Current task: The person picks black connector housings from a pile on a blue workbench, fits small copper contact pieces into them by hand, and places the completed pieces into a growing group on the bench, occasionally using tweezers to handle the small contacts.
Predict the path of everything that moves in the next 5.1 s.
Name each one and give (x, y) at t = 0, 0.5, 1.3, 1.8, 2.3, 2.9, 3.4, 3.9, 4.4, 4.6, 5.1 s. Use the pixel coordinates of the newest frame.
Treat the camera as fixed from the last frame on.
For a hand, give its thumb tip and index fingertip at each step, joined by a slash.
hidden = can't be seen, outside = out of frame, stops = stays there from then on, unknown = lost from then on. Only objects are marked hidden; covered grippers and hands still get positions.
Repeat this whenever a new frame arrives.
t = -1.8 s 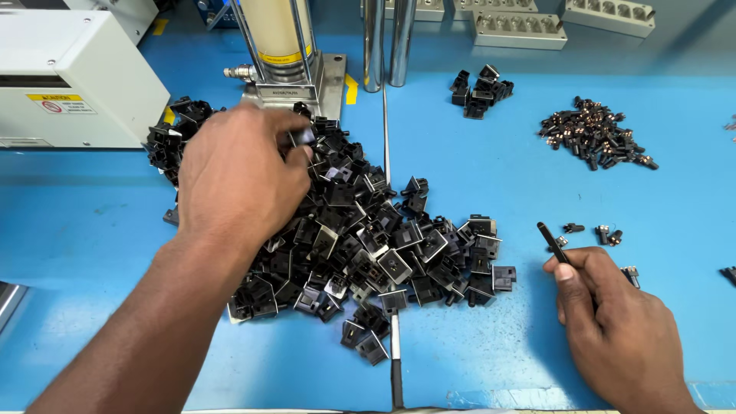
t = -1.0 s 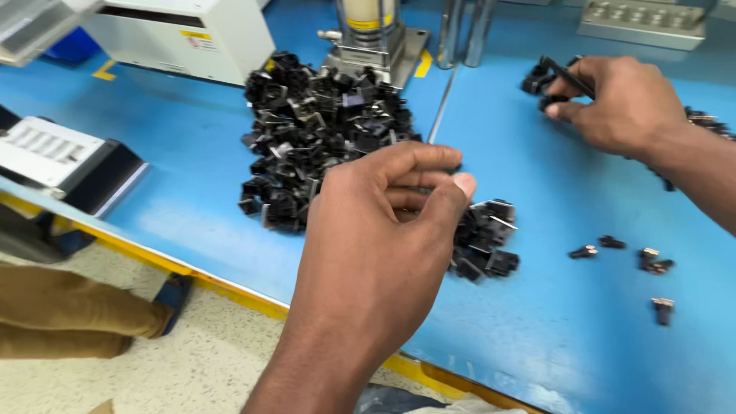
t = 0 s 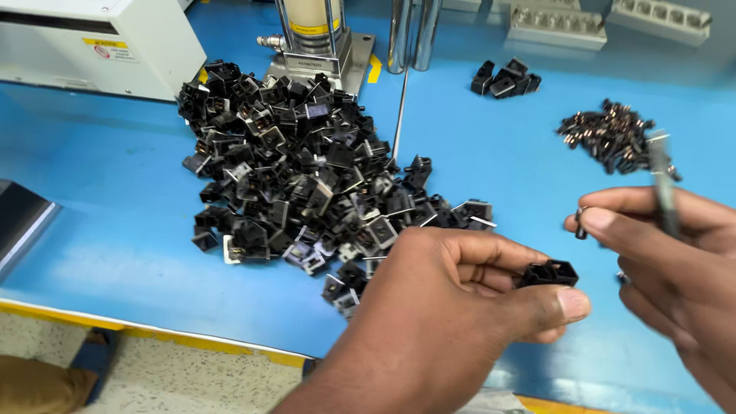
black tweezers: (664, 190) (720, 198) (653, 203) (629, 155) (711, 286) outside outside (731, 166) (677, 139) (539, 68) (564, 217)
black connector housing: (549, 276) (689, 316) (535, 288) hidden hidden hidden hidden hidden hidden hidden hidden
black connector housing: hidden hidden hidden hidden hidden (592, 110) (621, 187) (627, 219) (565, 239) hidden hidden
black connector housing: hidden hidden hidden hidden hidden hidden (511, 96) (511, 96) (511, 96) (511, 96) (508, 225)
black pin with copper contact: (582, 223) (631, 288) hidden hidden hidden hidden hidden hidden hidden hidden hidden
black pin with copper contact: hidden hidden hidden hidden (640, 301) (686, 192) (667, 201) (641, 213) hidden hidden hidden
black pin with copper contact: (579, 225) (579, 225) (579, 225) (579, 225) (579, 225) (579, 225) (579, 225) (579, 225) (579, 225) (579, 225) (591, 209)
left hand: (576, 306)/(555, 293) (624, 311)/(591, 301) (520, 297)/(511, 290) (406, 159)/(396, 104) (511, 104)/(500, 84) (607, 116)/(590, 86) (653, 198)/(621, 202) (650, 241)/(624, 222) (578, 258)/(568, 232) (445, 146)/(439, 135) (547, 241)/(513, 216)
right hand: (597, 226)/(592, 235) (691, 210)/(663, 209) (665, 175)/(658, 162) (609, 178)/(626, 182) (661, 299)/(653, 313) (711, 185)/(685, 192) (652, 164)/(646, 166) outside/(729, 94) (686, 129)/(671, 118) (528, 102)/(532, 91) (533, 250)/(528, 231)

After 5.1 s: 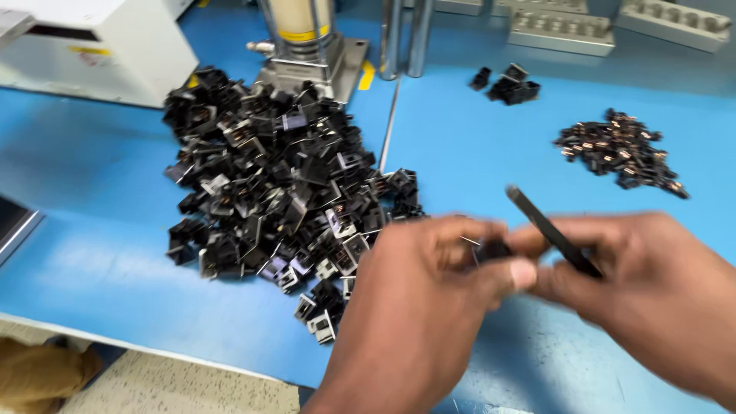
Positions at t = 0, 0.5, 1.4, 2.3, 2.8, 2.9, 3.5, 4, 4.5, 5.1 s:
black tweezers: (558, 237) (675, 170) (679, 200) (557, 73) (658, 231) (624, 232) (684, 286) (642, 192) (578, 114) (561, 103)
black connector housing: (492, 251) (555, 279) (576, 268) hidden hidden hidden hidden hidden hidden hidden
black connector housing: hidden (525, 106) (525, 106) (530, 91) (503, 269) (515, 273) (535, 274) (555, 267) (413, 204) hidden
black pin with copper contact: (583, 230) (597, 214) (598, 275) hidden hidden hidden hidden hidden hidden hidden
black pin with copper contact: (616, 267) (616, 267) (616, 267) (616, 267) hidden hidden hidden (560, 253) hidden hidden
left hand: (530, 273)/(498, 239) (596, 314)/(557, 286) (625, 310)/(598, 284) (397, 182)/(378, 149) (542, 293)/(523, 274) (550, 286)/(535, 270) (578, 294)/(560, 283) (580, 301)/(563, 285) (445, 208)/(432, 191) (466, 206)/(435, 159)
right hand: (523, 271)/(521, 249) (609, 211)/(602, 209) (728, 154)/(709, 140) (536, 101)/(548, 101) (594, 255)/(609, 243) (594, 257)/(610, 245) (593, 253)/(567, 249) (647, 137)/(586, 148) (565, 114)/(550, 112) (515, 139)/(530, 133)

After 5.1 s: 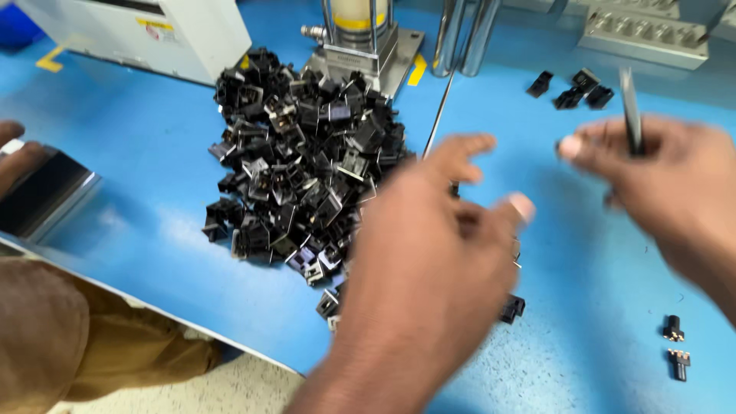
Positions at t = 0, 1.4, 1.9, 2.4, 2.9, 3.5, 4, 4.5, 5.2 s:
black tweezers: (633, 121) outside outside (631, 226) (572, 77) (648, 328) (692, 305) outside outside
black connector housing: (566, 148) (596, 338) (589, 317) (550, 340) (392, 125) hidden hidden hidden hidden
black connector housing: hidden (581, 117) (581, 117) (581, 117) (567, 95) (535, 345) (599, 387) (601, 386) (594, 379)
black pin with copper contact: (680, 365) (680, 365) (680, 365) (680, 365) (680, 365) (670, 345) (665, 334) (679, 347) hidden
black pin with copper contact: (674, 329) (667, 286) (631, 367) hidden hidden hidden hidden hidden hidden
left hand: (510, 225)/(481, 169) (622, 377)/(610, 372) (624, 354)/(601, 339) (587, 358)/(589, 356) (384, 142)/(391, 108) (593, 369)/(581, 350) outside/(616, 392) outside/(616, 382) (635, 408)/(614, 373)
right hand: (572, 154)/(589, 149) (690, 272)/(670, 253) outside (586, 255)/(567, 246) (566, 105)/(576, 92) (611, 366)/(605, 335) (647, 326)/(643, 300) (684, 305)/(653, 313) (726, 236)/(678, 232)

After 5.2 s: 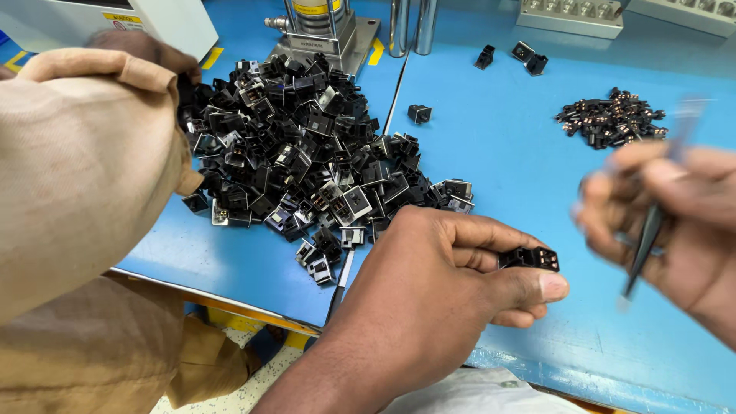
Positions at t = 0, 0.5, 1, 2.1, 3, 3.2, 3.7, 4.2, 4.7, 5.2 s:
black tweezers: (653, 213) (641, 188) (637, 156) (648, 241) outside outside (700, 152) (722, 159) outside (719, 249)
black connector housing: (530, 260) (541, 249) (526, 206) hidden hidden hidden hidden hidden hidden hidden
black connector housing: (485, 56) (485, 56) (485, 56) (519, 244) (574, 276) (540, 253) (546, 262) (524, 247) (522, 259) (532, 277)
black pin with copper contact: (546, 259) (563, 237) hidden hidden hidden hidden hidden hidden hidden hidden
bunch of black pins with copper contacts: hidden hidden hidden hidden hidden hidden (644, 158) (639, 165) (599, 195) (599, 195)
left hand: (564, 279)/(553, 268) (572, 275)/(559, 269) (565, 217)/(561, 227) (536, 208)/(534, 225) (614, 290)/(605, 290) (591, 264)/(578, 277) (598, 262)/(582, 282) (562, 247)/(556, 265) (557, 268)/(552, 279) (569, 293)/(557, 302)
right hand: (636, 156)/(603, 162) (666, 117)/(647, 100) (546, 156)/(515, 141) (633, 223)/(610, 211) (714, 272)/(723, 270) (716, 198)/(718, 191) (698, 152)/(681, 161) (660, 162)/(651, 156) (689, 218)/(687, 209) (654, 266)/(665, 241)

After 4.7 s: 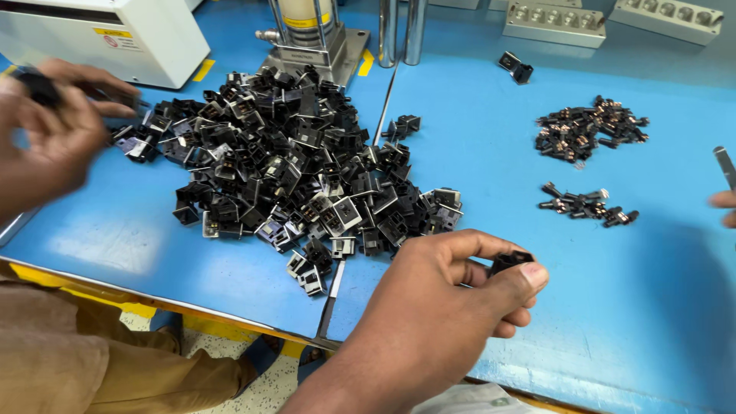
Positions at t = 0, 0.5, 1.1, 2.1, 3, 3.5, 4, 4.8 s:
black tweezers: (727, 170) (703, 251) hidden (685, 217) (684, 209) (657, 183) (617, 166) (673, 238)
black connector housing: (511, 263) (522, 282) (567, 275) (573, 262) (521, 245) hidden hidden hidden
black connector housing: (522, 72) (522, 72) (522, 72) (522, 72) (522, 72) (522, 72) (522, 72) (516, 93)
black pin with copper contact: hidden (637, 259) (601, 244) (590, 260) hidden hidden hidden hidden
left hand: (539, 273)/(537, 283) (552, 297)/(542, 306) (608, 299)/(585, 303) (604, 288)/(586, 290) (545, 265)/(535, 254) (345, 153)/(347, 127) (428, 120)/(421, 96) (501, 112)/(494, 95)
right hand: (674, 220)/(673, 212) (642, 268)/(652, 244) (621, 252)/(606, 246) (728, 155)/(674, 179) (674, 200)/(662, 192) (627, 208)/(631, 200) (589, 194)/(612, 199) (632, 243)/(641, 243)

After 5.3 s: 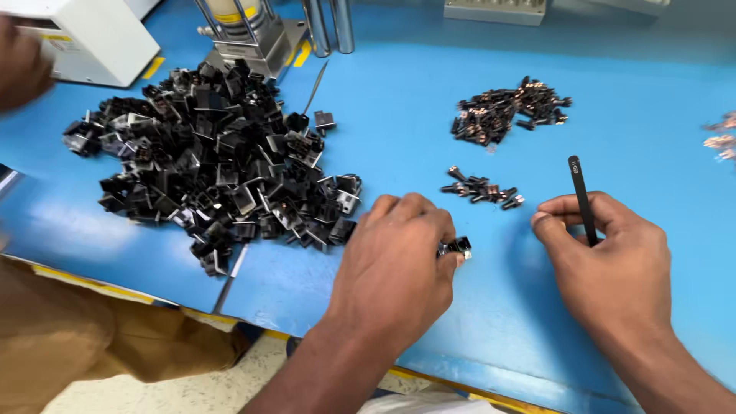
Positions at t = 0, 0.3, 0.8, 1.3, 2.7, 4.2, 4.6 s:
black tweezers: (583, 205) (628, 194) (517, 209) (564, 182) (578, 202) (580, 287) (568, 259)
black connector housing: (457, 247) (495, 250) (375, 220) (402, 239) hidden hidden hidden
black connector housing: hidden hidden hidden hidden (429, 261) (462, 287) (462, 281)
black pin with copper contact: hidden (533, 221) (430, 208) (423, 237) hidden hidden hidden
left hand: (458, 257)/(450, 237) (506, 271)/(485, 256) (380, 234)/(406, 225) (410, 251)/(428, 246) (425, 285)/(421, 252) (470, 304)/(484, 294) (468, 294)/(476, 288)
right hand: (544, 221)/(548, 217) (556, 225)/(555, 210) (446, 214)/(454, 195) (536, 207)/(515, 197) (537, 228)/(556, 223) (501, 277)/(498, 260) (528, 256)/(524, 241)

